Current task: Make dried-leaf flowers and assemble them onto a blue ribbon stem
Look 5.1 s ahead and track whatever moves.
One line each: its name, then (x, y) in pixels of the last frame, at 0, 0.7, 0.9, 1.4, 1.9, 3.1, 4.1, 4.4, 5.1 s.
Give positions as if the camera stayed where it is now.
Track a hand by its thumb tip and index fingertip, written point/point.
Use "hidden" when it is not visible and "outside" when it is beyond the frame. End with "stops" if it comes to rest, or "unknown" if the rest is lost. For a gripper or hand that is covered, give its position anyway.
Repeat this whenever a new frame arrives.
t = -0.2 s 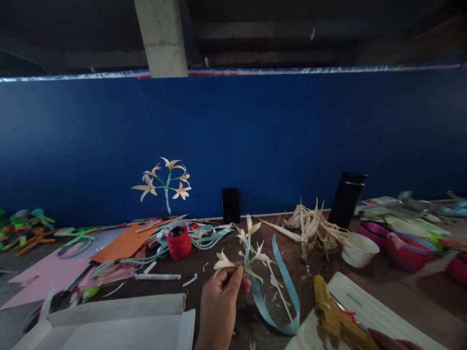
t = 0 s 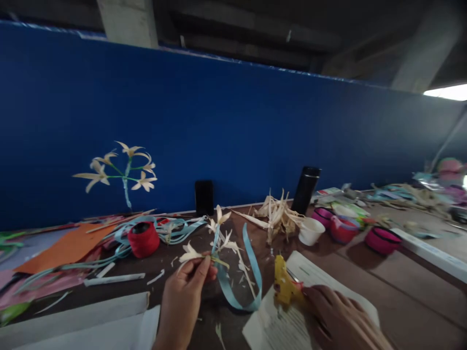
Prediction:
yellow hot glue gun: (304, 293) (351, 292) (324, 335) (251, 321) (249, 316) (250, 316) (247, 319) (249, 323) (291, 306)
light blue ribbon: (252, 277) (251, 294) (251, 294) (250, 281) (248, 280) (248, 280) (249, 279) (250, 278) (249, 292)

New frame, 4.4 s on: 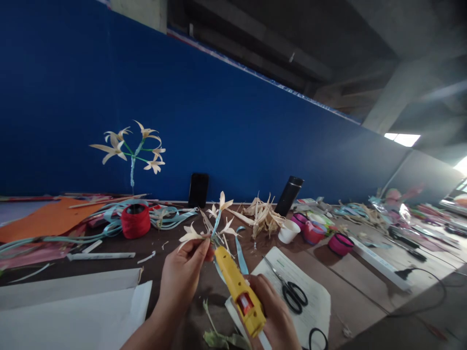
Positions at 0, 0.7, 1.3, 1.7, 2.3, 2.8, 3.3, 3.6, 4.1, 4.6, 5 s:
yellow hot glue gun: (240, 290) (269, 285) (279, 296) stops
light blue ribbon: (242, 258) (242, 267) (227, 275) (224, 270) (242, 233) stops
right hand: (247, 307)/(242, 288) (286, 305)/(275, 277) (240, 251)/(234, 244) (218, 241)/(216, 240) (218, 241)/(216, 244) (221, 242)/(219, 246) (219, 245)/(220, 247) (219, 246)/(219, 246) (219, 246)/(216, 248) (218, 247)/(215, 247) (217, 247)/(213, 245)

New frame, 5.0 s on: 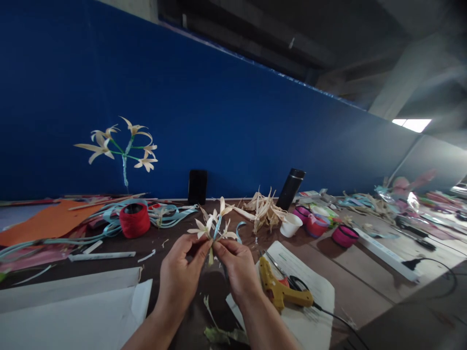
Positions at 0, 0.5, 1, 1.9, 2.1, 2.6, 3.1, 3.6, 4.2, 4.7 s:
dried-leaf flower sprig: (215, 227) (215, 228) (215, 227) (219, 225) (219, 225) (219, 226) (222, 225) (223, 224) (223, 222) (227, 221)
left hand: (208, 244)/(207, 240) (205, 245)/(206, 243) (205, 246)/(207, 244) (209, 248)/(212, 239) (210, 249)/(214, 240) (210, 251)/(215, 243) (215, 254)/(219, 240) (209, 247)/(211, 234) (215, 256)/(219, 239) (220, 263)/(222, 239)
right hand: (214, 244)/(210, 242) (214, 245)/(207, 241) (210, 248)/(206, 247) (216, 243)/(211, 237) (217, 241)/(212, 236) (216, 242)/(211, 238) (220, 241)/(214, 238) (220, 240)/(214, 235) (221, 240)/(214, 236) (226, 236)/(220, 232)

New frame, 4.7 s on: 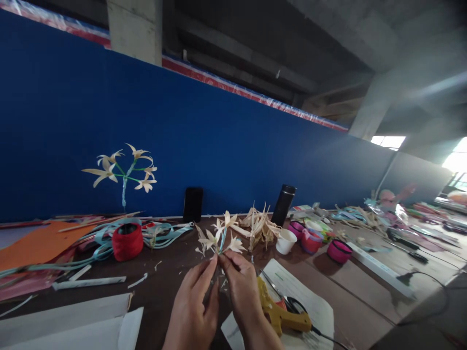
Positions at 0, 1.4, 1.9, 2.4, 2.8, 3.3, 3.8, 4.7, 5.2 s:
dried-leaf flower sprig: (221, 239) (211, 244) (214, 243) (214, 242) (209, 245) (207, 247) stops
left hand: (215, 285)/(217, 259) (210, 264)/(209, 271) (210, 264)/(213, 264) (205, 264)/(207, 256) (205, 262)/(204, 261) (205, 261)/(201, 270) (204, 262)/(202, 270) (205, 263)/(202, 272) (202, 261)/(200, 267)
right hand: (221, 255)/(214, 251) (212, 265)/(205, 258) (212, 264)/(206, 256) (215, 262)/(209, 256) (209, 267)/(202, 261) (209, 267)/(202, 265) (208, 267)/(201, 264) (209, 267)/(205, 270) (210, 270)/(202, 263)

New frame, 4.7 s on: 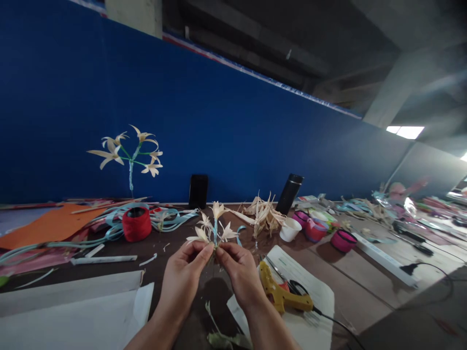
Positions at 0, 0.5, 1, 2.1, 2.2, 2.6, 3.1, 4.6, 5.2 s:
left hand: (213, 246)/(210, 254) (210, 244)/(208, 249) (210, 246)/(209, 251) (214, 247)/(212, 252) (213, 246)/(211, 250) (213, 247)/(211, 249) (215, 249)/(214, 250) (213, 250)/(214, 251) (213, 250)/(214, 245)
right hand: (217, 249)/(212, 252) (218, 252)/(210, 245) (213, 253)/(208, 244) (218, 248)/(212, 248) (219, 249)/(211, 246) (217, 250)/(210, 246) (220, 249)/(214, 247) (221, 248)/(214, 248) (222, 247)/(216, 244)

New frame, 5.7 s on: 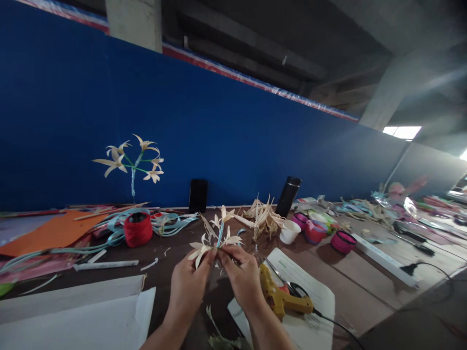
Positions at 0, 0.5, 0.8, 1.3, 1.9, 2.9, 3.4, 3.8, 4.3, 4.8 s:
dried-leaf flower sprig: (218, 238) (218, 239) (219, 238) (220, 239) (216, 237) (217, 242) (226, 249) (240, 266) (235, 272) (205, 231)
light blue ribbon: (241, 232) (240, 233) (238, 230) (240, 227) (242, 234) (241, 258) (281, 238) (267, 204) (238, 217) (232, 232)
left hand: (213, 250)/(215, 250) (215, 250)/(218, 249) (216, 247)/(217, 254) (218, 248)/(218, 253) (216, 247)/(214, 251) (211, 256)/(213, 254) (211, 263)/(218, 262) (222, 273)/(230, 279) (226, 280)/(229, 287) (202, 247)/(201, 246)
right hand: (220, 252)/(215, 247) (219, 253)/(214, 243) (218, 255)/(216, 248) (221, 254)/(217, 248) (222, 252)/(217, 248) (245, 260)/(249, 276) (242, 206)/(245, 209) (221, 182)/(214, 186) (225, 207)/(219, 206) unknown

